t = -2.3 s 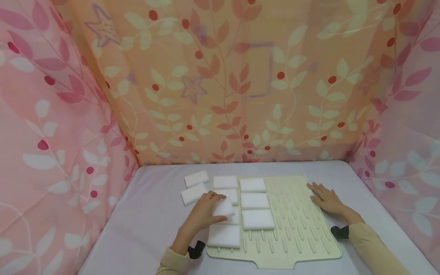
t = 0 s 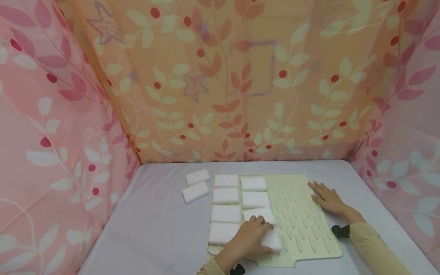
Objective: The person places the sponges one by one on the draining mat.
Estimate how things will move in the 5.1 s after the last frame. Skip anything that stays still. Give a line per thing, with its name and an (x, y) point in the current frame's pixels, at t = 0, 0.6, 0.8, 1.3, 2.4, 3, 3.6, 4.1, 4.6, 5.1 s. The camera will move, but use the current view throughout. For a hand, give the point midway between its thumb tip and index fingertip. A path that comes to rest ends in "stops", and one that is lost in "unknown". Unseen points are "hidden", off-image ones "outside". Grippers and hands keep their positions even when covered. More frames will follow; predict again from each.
white rectangular sponge: (195, 192) (195, 192) (195, 192) (195, 192) (195, 192) (196, 191) (196, 192) (198, 188) (206, 182) (221, 182)
left hand: (275, 243) (273, 242) (271, 240) (254, 224) (204, 194) (194, 193) (192, 195) (194, 191) (202, 186) (218, 185)

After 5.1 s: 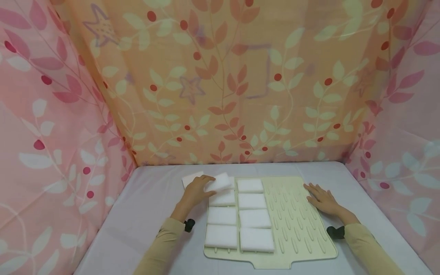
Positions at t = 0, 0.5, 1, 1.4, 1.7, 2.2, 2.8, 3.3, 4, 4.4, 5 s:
white rectangular sponge: (217, 183) (232, 182) (244, 183) (256, 186) (266, 188) (277, 191) (281, 196) stops
left hand: (215, 187) (229, 186) (242, 187) (253, 190) (262, 193) (274, 194) (278, 198) (277, 198) (266, 190) (254, 185) (235, 178)

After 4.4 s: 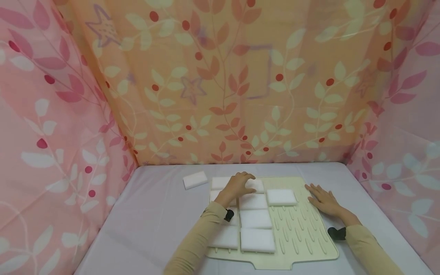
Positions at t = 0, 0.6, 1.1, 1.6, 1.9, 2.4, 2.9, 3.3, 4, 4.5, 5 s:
white rectangular sponge: (195, 180) (195, 180) (195, 180) (195, 180) (195, 180) (196, 179) (196, 178) (196, 179) (201, 178) (210, 179) (224, 183)
left hand: (255, 186) (236, 178) (218, 178) (202, 180) (195, 180) (190, 182) (190, 183) (189, 183) (194, 181) (203, 183) (218, 187)

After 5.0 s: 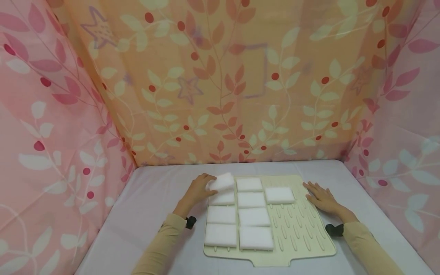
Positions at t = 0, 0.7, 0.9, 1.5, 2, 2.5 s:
white rectangular sponge: (221, 183) (243, 189) (249, 191) (269, 200) (282, 210) hidden
left hand: (216, 186) (237, 193) (244, 195) (263, 203) (278, 211) unknown

